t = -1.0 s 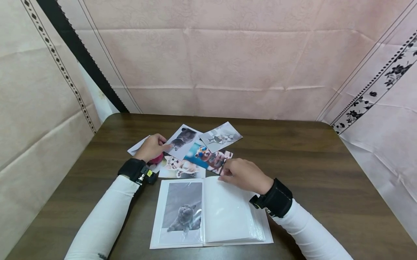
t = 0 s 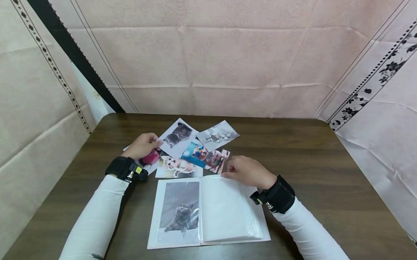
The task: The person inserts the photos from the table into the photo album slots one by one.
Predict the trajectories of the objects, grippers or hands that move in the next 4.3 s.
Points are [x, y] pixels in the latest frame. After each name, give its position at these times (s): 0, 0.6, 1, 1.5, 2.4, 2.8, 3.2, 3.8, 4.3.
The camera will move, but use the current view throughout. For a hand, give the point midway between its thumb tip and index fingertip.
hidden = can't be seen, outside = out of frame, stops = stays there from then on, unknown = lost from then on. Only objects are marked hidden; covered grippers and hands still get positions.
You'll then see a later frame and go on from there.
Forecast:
photo of a sitting dark gray cat: [177, 137] [170, 135] [169, 139] [178, 151] [189, 154] [190, 152] [187, 153] [187, 147] [193, 153]
left hand: [159, 144] [151, 134] [152, 131] [167, 135] [175, 140] [174, 141] [175, 143] [175, 139] [184, 146]

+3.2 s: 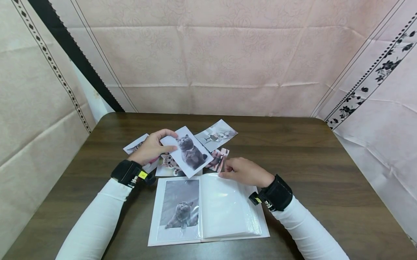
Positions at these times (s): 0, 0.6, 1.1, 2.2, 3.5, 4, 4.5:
photo of a sitting dark gray cat: [187, 151] [187, 146] [193, 151] [204, 141] [210, 143] [211, 146] [210, 149]
left hand: [175, 141] [175, 138] [184, 144] [191, 145] [197, 149] [198, 151] [197, 155]

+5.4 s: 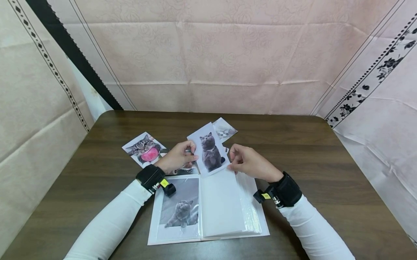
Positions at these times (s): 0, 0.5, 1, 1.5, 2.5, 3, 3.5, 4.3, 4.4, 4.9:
photo of a sitting dark gray cat: [209, 149] [208, 147] [210, 151] [211, 152] [212, 156] [214, 161] [214, 165] [215, 170] [215, 171] [216, 175]
left hand: [195, 155] [194, 154] [195, 155] [198, 144] [198, 144] [200, 146] [201, 148] [202, 152] stops

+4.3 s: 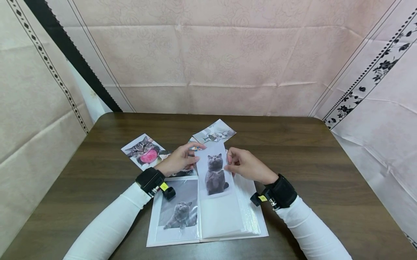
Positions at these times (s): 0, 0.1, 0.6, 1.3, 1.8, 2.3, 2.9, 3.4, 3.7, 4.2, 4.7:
photo of a sitting dark gray cat: [214, 171] [214, 172] [215, 176] [216, 183] [217, 189] [218, 193] [220, 201] [220, 201] [218, 199] [209, 198] [206, 198]
left hand: [201, 153] [201, 153] [201, 156] [203, 161] [204, 166] [204, 168] [205, 171] [206, 172] [207, 172] [203, 170] [200, 166]
right hand: [226, 166] [226, 166] [226, 166] [226, 166] [226, 166] [225, 166] [224, 166] [224, 165] [221, 161] [217, 164] [217, 163]

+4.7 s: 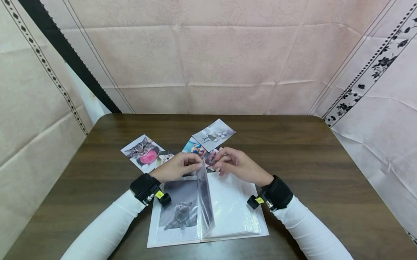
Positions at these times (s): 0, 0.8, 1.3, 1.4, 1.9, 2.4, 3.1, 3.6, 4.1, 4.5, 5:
left hand: [200, 166] [188, 173] [184, 173] [184, 174] [179, 184] [178, 183] stops
right hand: [216, 163] [217, 162] [219, 161] [219, 161] [219, 164] [219, 164] [215, 151] [211, 142] [207, 138] stops

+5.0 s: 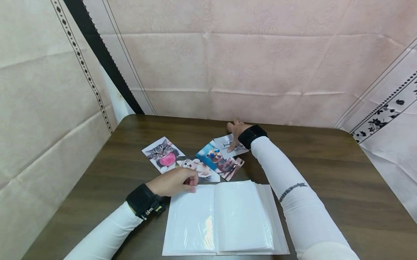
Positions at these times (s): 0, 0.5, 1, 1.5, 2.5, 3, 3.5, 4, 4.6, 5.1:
pale photo of a cat and stand: [232, 144] [237, 144] [239, 144] [236, 139] [217, 146] [209, 151] [209, 152] [210, 155] [209, 157] [213, 156]
right hand: [227, 142] [228, 140] [232, 135] [230, 128] [224, 135] [219, 142] [220, 144] [221, 147] stops

